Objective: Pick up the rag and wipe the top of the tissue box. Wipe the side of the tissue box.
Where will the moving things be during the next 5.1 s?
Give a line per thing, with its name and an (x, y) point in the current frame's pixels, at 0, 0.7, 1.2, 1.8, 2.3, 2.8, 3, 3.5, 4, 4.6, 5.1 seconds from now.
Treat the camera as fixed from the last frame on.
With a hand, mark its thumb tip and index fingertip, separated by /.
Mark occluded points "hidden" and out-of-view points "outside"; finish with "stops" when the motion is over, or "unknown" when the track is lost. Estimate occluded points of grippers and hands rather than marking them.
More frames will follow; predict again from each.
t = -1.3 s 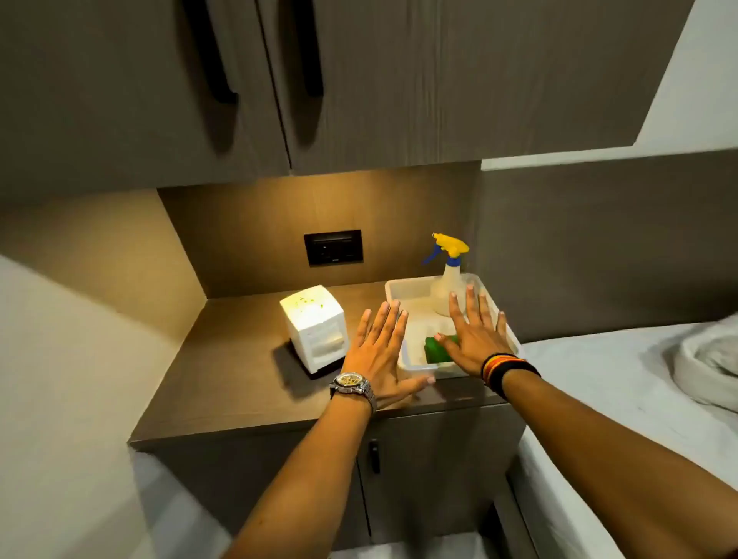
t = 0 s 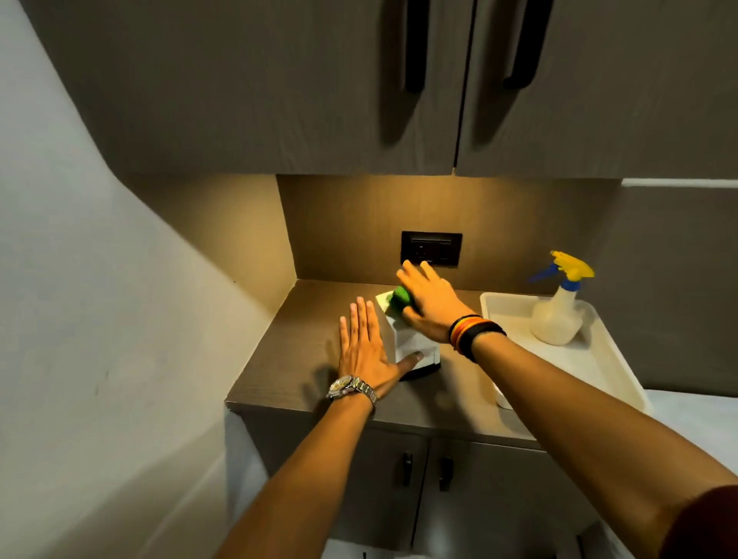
green rag: (401, 300) (405, 304) (400, 305) (404, 308) (388, 309) (384, 302) (406, 313) (383, 298) (463, 330) (444, 342) (438, 326)
left hand: (423, 349)/(366, 299) (430, 345)/(375, 305) (434, 342)/(370, 303) (426, 340)/(378, 309) (429, 339)/(380, 307) (429, 339)/(379, 305) (431, 345)/(377, 309) (429, 341)/(383, 308) (413, 358)/(388, 309) (421, 305)/(416, 292) (413, 307)/(412, 292)
right hand: (404, 309)/(401, 274) (395, 335)/(401, 288) (414, 325)/(397, 291) (398, 328)/(397, 290) (399, 326)/(384, 299) (391, 317)/(378, 293) (422, 327)/(402, 303) (391, 312)/(376, 292) (487, 318)/(474, 310) (444, 329)/(447, 323) (432, 343)/(442, 317)

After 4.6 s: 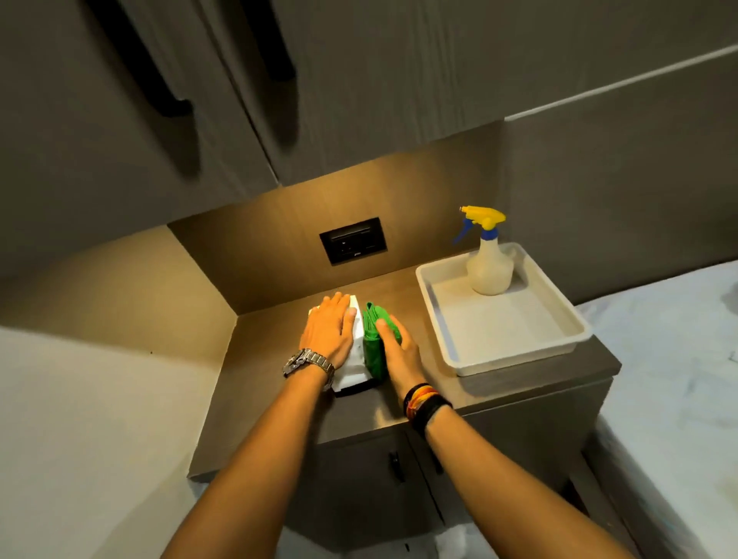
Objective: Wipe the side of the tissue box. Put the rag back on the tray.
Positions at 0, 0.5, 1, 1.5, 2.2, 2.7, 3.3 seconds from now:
green rag: (377, 339) (373, 322) (372, 332) (370, 349) (365, 312) (369, 325) (422, 315)
left hand: (349, 307)/(344, 293) (342, 312)/(341, 295) (339, 317)/(340, 299) (339, 318)/(341, 299) (338, 316)/(341, 298) (339, 317)/(339, 298) (347, 311)/(344, 289)
right hand: (375, 325)/(380, 315) (375, 339)/(379, 308) (373, 355)/(382, 317) (371, 377)/(381, 332) (373, 333)/(371, 296) (375, 347)/(377, 311) (439, 338)/(427, 296)

